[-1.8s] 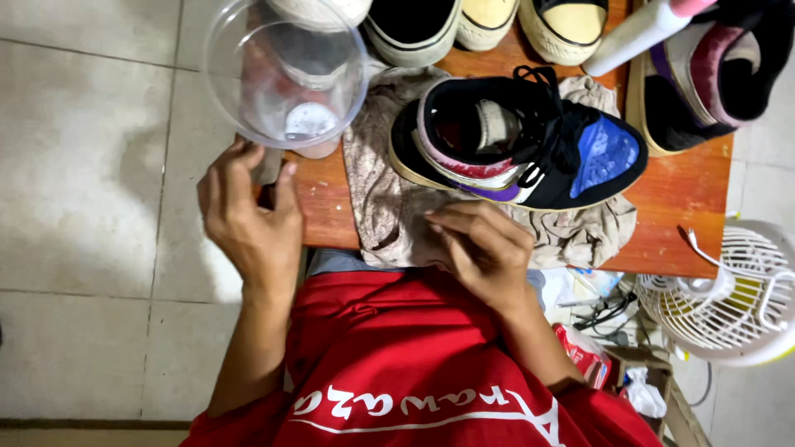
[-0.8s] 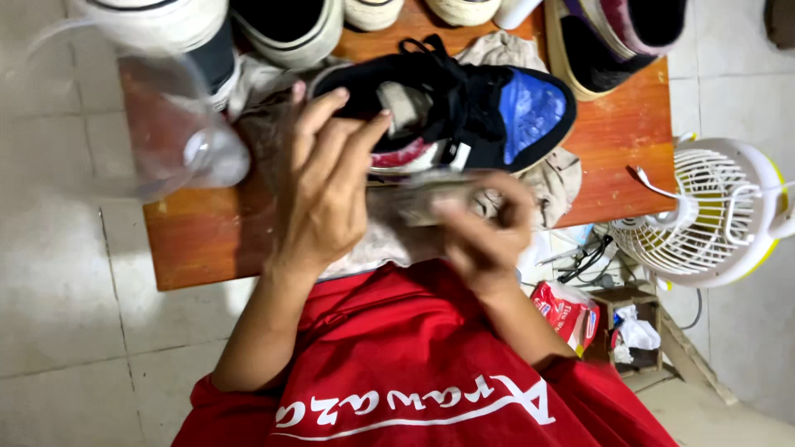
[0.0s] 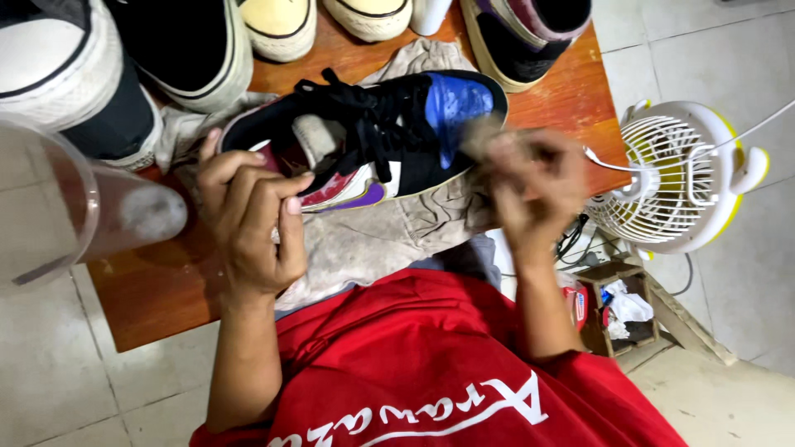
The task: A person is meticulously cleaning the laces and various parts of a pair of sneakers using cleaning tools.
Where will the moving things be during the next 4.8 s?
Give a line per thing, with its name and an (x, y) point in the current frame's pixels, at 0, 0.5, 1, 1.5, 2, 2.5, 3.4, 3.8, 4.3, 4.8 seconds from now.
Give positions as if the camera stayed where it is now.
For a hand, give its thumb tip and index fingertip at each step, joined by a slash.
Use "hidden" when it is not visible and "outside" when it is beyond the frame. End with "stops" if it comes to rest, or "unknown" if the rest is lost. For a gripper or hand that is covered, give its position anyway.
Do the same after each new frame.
black sneaker with blue toe and purple swoosh: (366, 140) (363, 150) (372, 168) (376, 183) (376, 201) (360, 183) (386, 165) (398, 155) (394, 154) (390, 148)
small wooden shoe brush: (494, 144) (501, 97) (473, 112) (556, 102) (525, 136) (529, 110) (351, 211) (289, 252) (283, 257) (289, 220)
left hand: (292, 199)/(308, 189) (316, 209)/(307, 217) (329, 248)/(321, 258) (339, 277)/(335, 282) (348, 317)/(348, 253) (358, 257)/(359, 225) (400, 253)/(404, 246) (387, 256)/(377, 216) (402, 252)/(380, 224) (397, 251)/(384, 224)
right hand: (491, 156)/(498, 145) (486, 113)/(505, 92) (473, 131)/(496, 109) (535, 106)/(569, 85) (499, 137)/(534, 123) (509, 126)/(550, 107) (377, 204)/(406, 174) (312, 266)/(342, 204) (303, 275)/(287, 250) (310, 250)/(301, 217)

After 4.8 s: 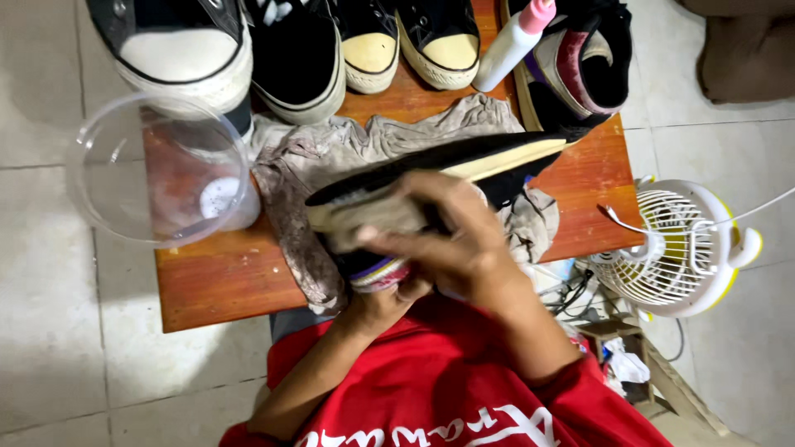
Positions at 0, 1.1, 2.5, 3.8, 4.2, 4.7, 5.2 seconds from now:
black sneaker with blue toe and purple swoosh: (429, 180) (408, 209) (479, 144) (493, 158) (485, 193) (453, 200) (409, 275)
small wooden shoe brush: (373, 220) (584, 159) (572, 192) (620, 279) (594, 299) (506, 262) hidden
left hand: (433, 272)/(427, 243) (412, 270)/(394, 238) (379, 210)/(424, 183) (473, 228)/(492, 191) (451, 251)/(483, 214) (363, 228)/(416, 208) (362, 221)/(424, 184)
right hand: (386, 249)/(383, 219) (581, 174)/(597, 158) (534, 222)/(594, 201) (575, 288)/(659, 295) (560, 253)/(623, 217) (517, 258)/(524, 253) (522, 167)/(541, 129)

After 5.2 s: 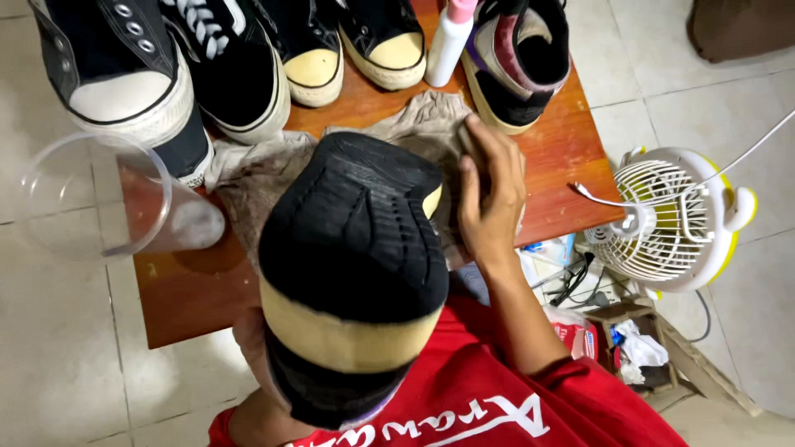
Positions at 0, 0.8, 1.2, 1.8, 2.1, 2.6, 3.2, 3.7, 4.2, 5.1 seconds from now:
black sneaker with blue toe and purple swoosh: (352, 273) (426, 106) (375, 146) (381, 125) (396, 153) (380, 179) (445, 195) (397, 163) (368, 165) (369, 166)
left hand: (301, 227)/(355, 185) (379, 275)/(305, 192) (353, 196)/(303, 133) (321, 191)/(299, 137) (300, 207)/(317, 163) (388, 261)/(334, 219) (365, 234)/(357, 166) (334, 147)/(259, 99) (282, 123)/(245, 96) (272, 156)/(254, 63)
right hand: (462, 157)/(469, 118) (423, 201)/(437, 165) (435, 192)/(414, 173) (519, 179)/(483, 131) (580, 136)/(527, 108) (502, 184)/(430, 177) (510, 172)/(433, 168) (531, 173)/(443, 172) (528, 212)/(469, 194) (460, 252)/(431, 222)

